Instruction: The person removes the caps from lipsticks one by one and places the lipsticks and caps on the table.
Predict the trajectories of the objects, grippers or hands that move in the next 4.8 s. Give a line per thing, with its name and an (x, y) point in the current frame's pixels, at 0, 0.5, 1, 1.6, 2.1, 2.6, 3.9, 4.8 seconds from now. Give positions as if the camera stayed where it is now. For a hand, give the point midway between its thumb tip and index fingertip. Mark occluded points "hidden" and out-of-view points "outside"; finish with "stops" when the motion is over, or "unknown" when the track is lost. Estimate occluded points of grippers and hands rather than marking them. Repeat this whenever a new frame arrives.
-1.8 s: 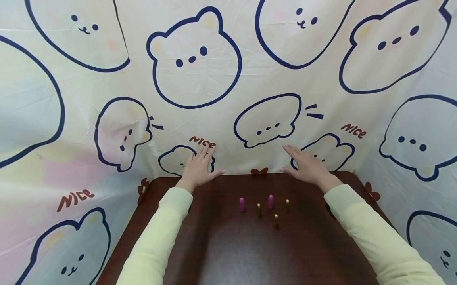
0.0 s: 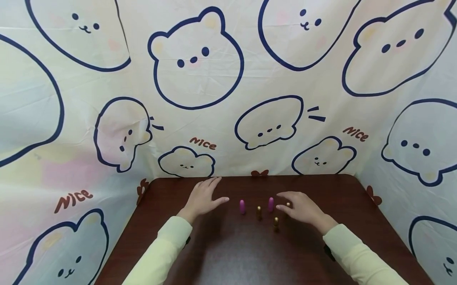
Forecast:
gold lipstick body: (276, 228) (276, 228) (276, 228) (276, 228) (276, 229) (276, 223) (257, 191) (251, 182)
gold lipstick cap: (276, 221) (276, 221) (276, 221) (276, 221) (276, 220) (276, 214) (267, 187) (263, 180)
left hand: (220, 188) (222, 195) (224, 201) (225, 206) (225, 208) (223, 207) (231, 192) (237, 186)
right hand: (272, 202) (272, 213) (271, 219) (270, 222) (270, 222) (269, 217) (263, 188) (258, 180)

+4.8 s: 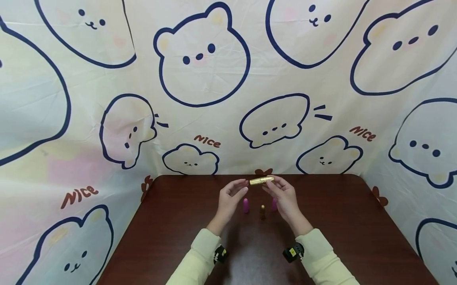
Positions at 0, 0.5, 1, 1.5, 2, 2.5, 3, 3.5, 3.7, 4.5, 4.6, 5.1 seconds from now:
gold lipstick body: (256, 181) (253, 181) (249, 180) (248, 181) (249, 182) (249, 182) (245, 179) (243, 181) (241, 181) (238, 182) stops
gold lipstick cap: (268, 179) (266, 178) (262, 179) (261, 179) (261, 180) (261, 180) (269, 177) (270, 177) (271, 177) (285, 178) (287, 178) (299, 181)
left hand: (242, 185) (244, 183) (245, 181) (245, 181) (245, 182) (246, 182) (238, 181) (236, 181) (235, 182) (231, 183) stops
right hand: (263, 179) (261, 178) (257, 178) (256, 179) (256, 179) (256, 179) (263, 176) (265, 177) (267, 177) (281, 178) (283, 178) (294, 181)

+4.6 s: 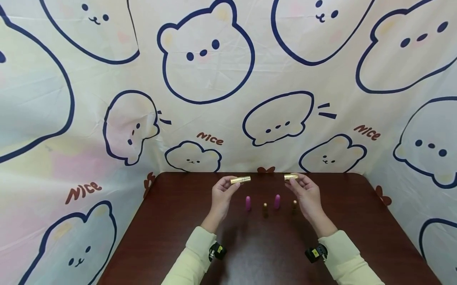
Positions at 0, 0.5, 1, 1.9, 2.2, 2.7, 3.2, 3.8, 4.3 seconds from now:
gold lipstick body: (241, 180) (239, 181) (236, 182) (229, 187) (224, 198) (218, 197) (215, 192) (206, 193) (197, 192)
gold lipstick cap: (291, 177) (302, 179) (321, 182) (333, 184) (333, 183) (336, 186) (335, 188) (337, 189) (340, 190)
left hand: (233, 181) (232, 180) (230, 181) (221, 183) (220, 187) (214, 189) (216, 190) (208, 190) (200, 191)
right hand: (286, 177) (298, 179) (316, 182) (325, 185) (328, 183) (331, 185) (330, 186) (331, 188) (335, 189)

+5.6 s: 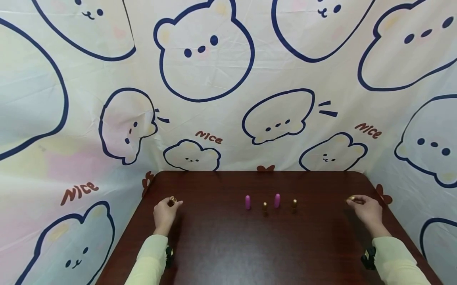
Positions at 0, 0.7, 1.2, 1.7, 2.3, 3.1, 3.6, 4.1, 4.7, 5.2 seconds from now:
gold lipstick body: (172, 201) (168, 206) (166, 209) stops
gold lipstick cap: (353, 199) (353, 207) (352, 212) stops
left hand: (173, 202) (168, 208) (166, 211) (166, 213) (167, 213) (166, 213) (167, 214) (167, 215) (167, 215) (166, 210)
right hand: (346, 201) (347, 209) (347, 213) (347, 214) (347, 215) (326, 195) (299, 199) (290, 204) (289, 204) (294, 200)

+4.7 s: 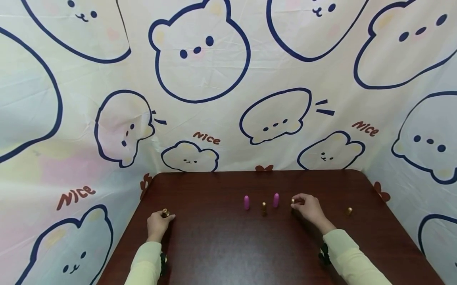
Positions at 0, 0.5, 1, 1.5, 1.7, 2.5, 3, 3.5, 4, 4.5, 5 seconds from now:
gold lipstick body: (293, 210) (297, 207) (297, 195) (289, 187) (286, 184) (275, 175) (268, 174) (262, 174) (258, 175) (256, 177) (254, 178)
gold lipstick cap: (293, 201) (299, 197) (300, 190) (297, 182) (295, 179) (287, 172) (281, 172) (275, 172) (272, 174) (269, 174) (268, 175)
left hand: (166, 217) (164, 212) (166, 198) (184, 186) (192, 183) (220, 178) (232, 178) (241, 177) (247, 177) (251, 176) (253, 177)
right hand: (288, 203) (293, 199) (296, 191) (293, 182) (291, 179) (283, 172) (277, 173) (271, 174) (268, 175) (265, 176) (263, 176)

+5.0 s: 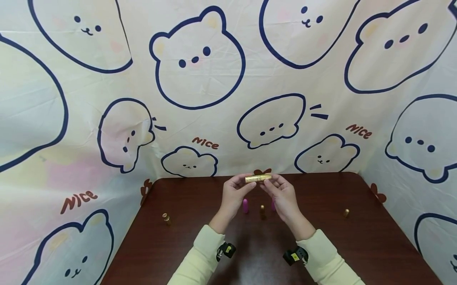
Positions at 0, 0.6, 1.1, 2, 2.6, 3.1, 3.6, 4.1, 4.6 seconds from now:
gold lipstick body: (251, 180) (251, 181) (241, 177) (232, 180) (222, 182) (216, 183) (210, 186) (207, 190) (203, 193)
gold lipstick cap: (265, 177) (264, 178) (280, 172) (288, 174) (303, 176) (309, 177) (317, 180) (323, 184) (325, 188)
left hand: (250, 179) (249, 180) (236, 178) (226, 181) (216, 183) (210, 183) (205, 186) (203, 190) (200, 194)
right hand: (260, 178) (259, 179) (275, 173) (284, 174) (298, 176) (304, 178) (312, 180) (319, 184) (323, 188)

